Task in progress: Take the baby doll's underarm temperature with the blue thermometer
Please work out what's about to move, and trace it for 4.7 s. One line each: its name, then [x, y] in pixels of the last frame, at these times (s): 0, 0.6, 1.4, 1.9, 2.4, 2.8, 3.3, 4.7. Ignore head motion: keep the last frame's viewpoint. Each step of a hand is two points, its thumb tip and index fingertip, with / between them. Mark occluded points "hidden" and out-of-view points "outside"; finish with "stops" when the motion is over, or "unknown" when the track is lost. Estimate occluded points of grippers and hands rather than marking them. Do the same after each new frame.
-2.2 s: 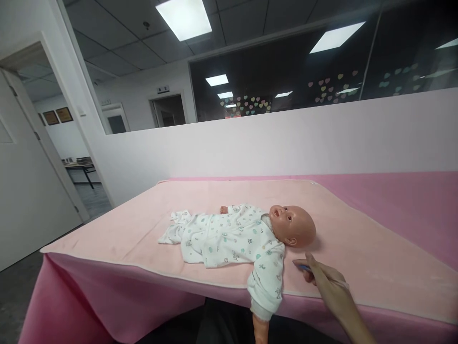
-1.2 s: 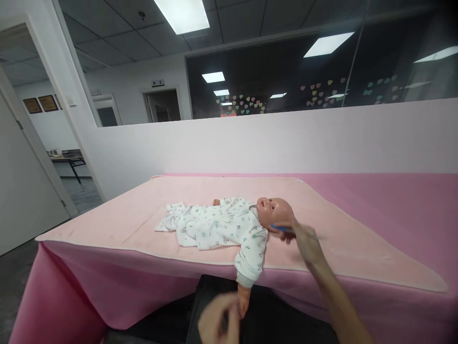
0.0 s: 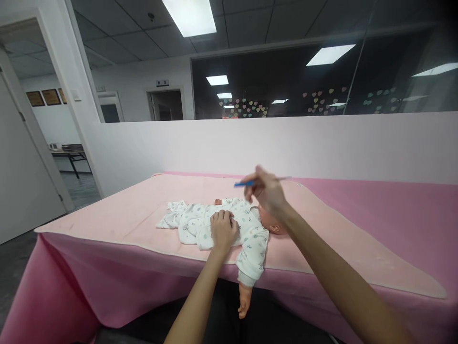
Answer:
blue thermometer: [259, 182] [282, 250] [291, 246] stops
left hand: [232, 220]/[233, 219] [251, 220]/[252, 210] [246, 215]/[249, 211] [246, 214]/[248, 211] [246, 214]/[247, 213] [246, 214]/[247, 213] [246, 214]/[247, 214] [238, 217]/[240, 206]
right hand: [244, 184]/[240, 206] [278, 255]/[275, 250] [254, 217]/[245, 209] [251, 215]/[245, 204] [251, 213]/[251, 201] [252, 213]/[250, 203] [251, 213]/[249, 209] [254, 211]/[250, 207]

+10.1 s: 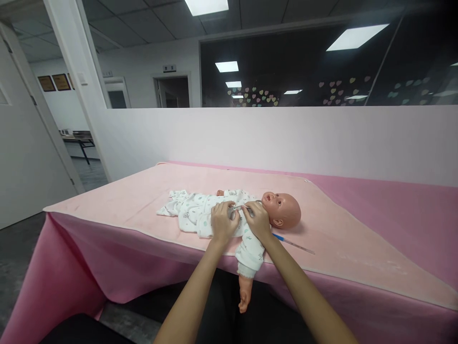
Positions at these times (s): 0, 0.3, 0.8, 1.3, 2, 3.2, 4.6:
left hand: [236, 211]/[235, 206] [235, 210]/[233, 206] [234, 209]/[232, 205] [230, 212]/[232, 207] [215, 212]/[220, 208] [213, 215]/[217, 213] [220, 211]/[219, 210]

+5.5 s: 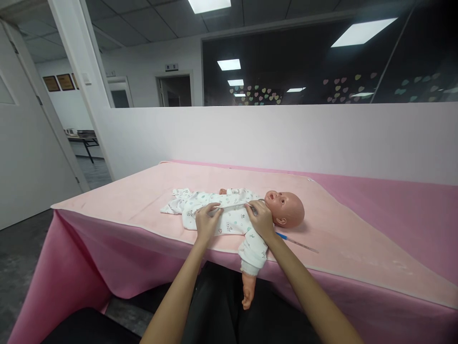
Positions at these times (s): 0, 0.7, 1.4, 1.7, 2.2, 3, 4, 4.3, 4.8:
left hand: [221, 210]/[221, 206] [223, 208]/[221, 207] [219, 210]/[221, 209] [218, 211]/[220, 209] [214, 212]/[217, 208] [213, 207]/[215, 208] [227, 205]/[234, 201] [246, 201]/[248, 200] [247, 199]/[244, 206]
right hand: [248, 206]/[247, 209] [248, 206]/[247, 208] [248, 206]/[246, 208] [248, 206]/[246, 208] [248, 206]/[246, 208] [250, 204]/[248, 208] [295, 240]/[290, 237] [304, 245]/[300, 243] [304, 244]/[301, 242]

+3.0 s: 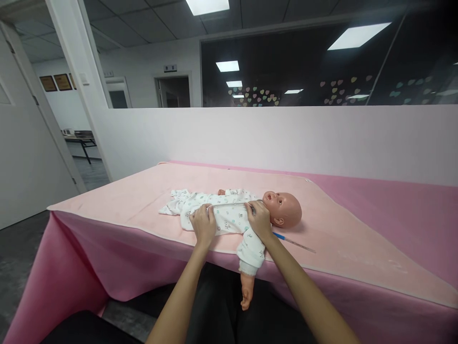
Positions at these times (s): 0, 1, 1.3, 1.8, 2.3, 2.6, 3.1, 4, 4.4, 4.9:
blue thermometer: [294, 243] [289, 240] [292, 242] [291, 241] [293, 242] [293, 241] [285, 229] [245, 188] hidden hidden
left hand: [211, 208]/[214, 209] [225, 206]/[233, 202] [245, 201]/[246, 201] [245, 200]/[243, 207] [250, 212]/[245, 210] [243, 204]/[241, 209] unknown
right hand: [249, 205]/[247, 209] [293, 240]/[288, 238] [301, 245]/[298, 243] [302, 244]/[299, 243] [303, 245]/[300, 243] [303, 246]/[301, 244] [295, 237]/[291, 235] [244, 187]/[247, 181] [267, 198]/[266, 197] unknown

